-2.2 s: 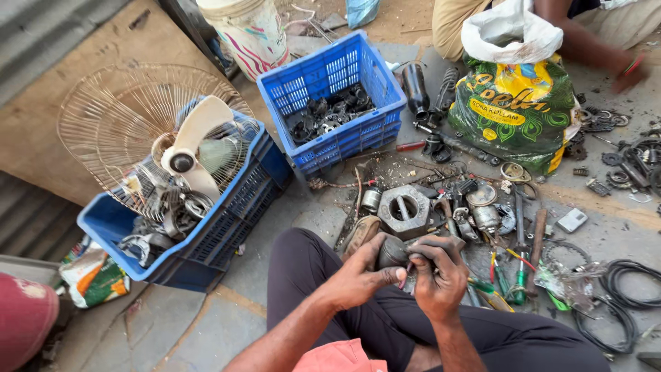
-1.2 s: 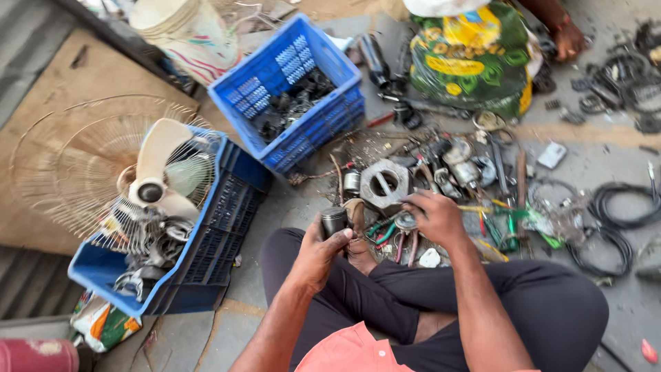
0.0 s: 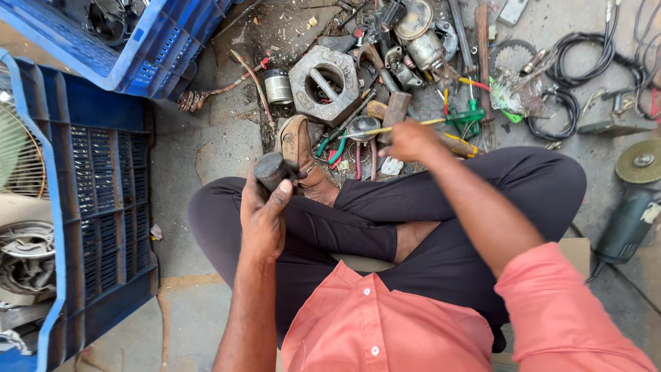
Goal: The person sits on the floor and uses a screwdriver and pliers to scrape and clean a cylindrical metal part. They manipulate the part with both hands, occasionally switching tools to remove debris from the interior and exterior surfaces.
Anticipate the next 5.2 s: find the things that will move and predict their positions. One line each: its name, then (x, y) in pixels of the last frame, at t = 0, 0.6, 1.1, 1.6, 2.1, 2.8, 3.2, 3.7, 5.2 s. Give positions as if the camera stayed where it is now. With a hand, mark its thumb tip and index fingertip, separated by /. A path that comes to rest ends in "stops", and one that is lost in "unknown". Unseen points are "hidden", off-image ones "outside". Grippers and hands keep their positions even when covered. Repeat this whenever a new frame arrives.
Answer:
cylindrical metal piston: (273, 172) (269, 178) (277, 183) (271, 187) (268, 191) (256, 186) (256, 186) (256, 187) (231, 218)
red-handled pliers: (366, 154) (366, 154) (383, 126) (413, 130) (371, 278) (355, 174) (348, 182) (330, 230) (322, 296)
green-handled screwdriver with yellow shaft: (423, 123) (428, 97) stops
left hand: (290, 182)/(283, 160) (285, 179)/(274, 157) (297, 190)/(282, 164) (292, 196)/(277, 166) (302, 199)/(278, 161) (289, 189)/(259, 158) (284, 188)/(248, 161) (287, 195)/(250, 168) (266, 251)/(235, 191)
right hand: (382, 156)/(400, 144) (367, 140)/(376, 127) (372, 103)/(378, 120) (395, 120)/(402, 109) (398, 183)/(355, 136) (351, 161)/(358, 146) (348, 161)/(342, 158) (351, 210)/(337, 206) (346, 263)/(327, 265)

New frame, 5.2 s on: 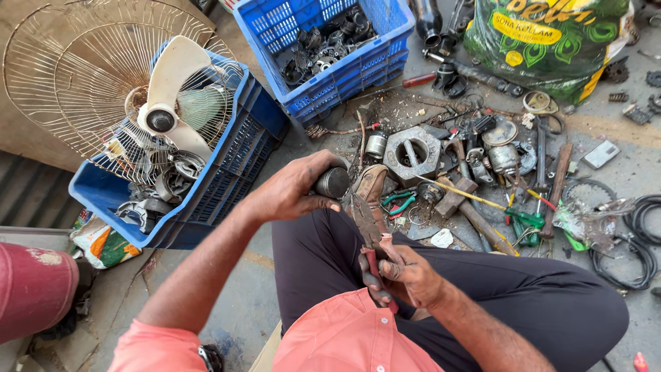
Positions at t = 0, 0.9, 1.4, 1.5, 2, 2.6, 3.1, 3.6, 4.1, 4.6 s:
cylindrical metal piston: (333, 182) (346, 177) (344, 185) (338, 183) (326, 211) (330, 179) (272, 171) (364, 137) (376, 148) (380, 148)
red-handled pliers: (373, 241) (375, 230) (376, 235) (373, 232) (375, 232) (357, 186) (338, 170) (491, 168) (501, 166) (516, 160)
left hand: (340, 215)/(344, 168) (356, 204)/(358, 164) (361, 215)/(354, 175) (358, 213)/(351, 172) (320, 249)/(346, 219) (321, 170)/(341, 157) (270, 182)/(288, 158) (358, 133)/(370, 126) (370, 142)/(382, 141) (373, 142)/(387, 140)
right hand: (384, 264)/(366, 266) (381, 249)/(363, 237) (382, 247)/(367, 246) (379, 248)/(367, 248) (376, 249)/(370, 250) (305, 219)/(305, 215) (345, 192)/(343, 184) (509, 190)/(510, 184) (529, 185)/(536, 181) (539, 178)/(546, 175)

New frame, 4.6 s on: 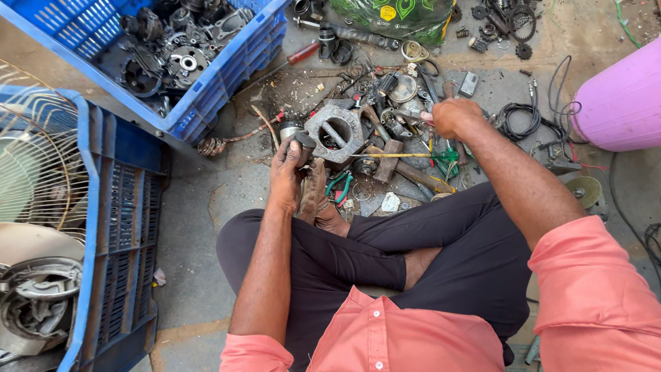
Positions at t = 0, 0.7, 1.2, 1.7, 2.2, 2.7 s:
cylindrical metal piston: (301, 147) (313, 142) (305, 143) (303, 147) (298, 150) (286, 136)
red-handled pliers: (418, 116) (400, 135) (399, 136) (404, 136) (406, 136) (401, 124)
left hand: (294, 144)/(302, 135) (313, 152)/(308, 130) (289, 142)/(311, 137) (284, 147)/(301, 134) (287, 144)/(299, 135) (287, 134)/(287, 122)
right hand: (438, 126)/(440, 120) (405, 147)/(418, 125) (400, 151)/(417, 132) (406, 144)/(415, 137) (412, 149)/(423, 133) (478, 141)/(498, 117)

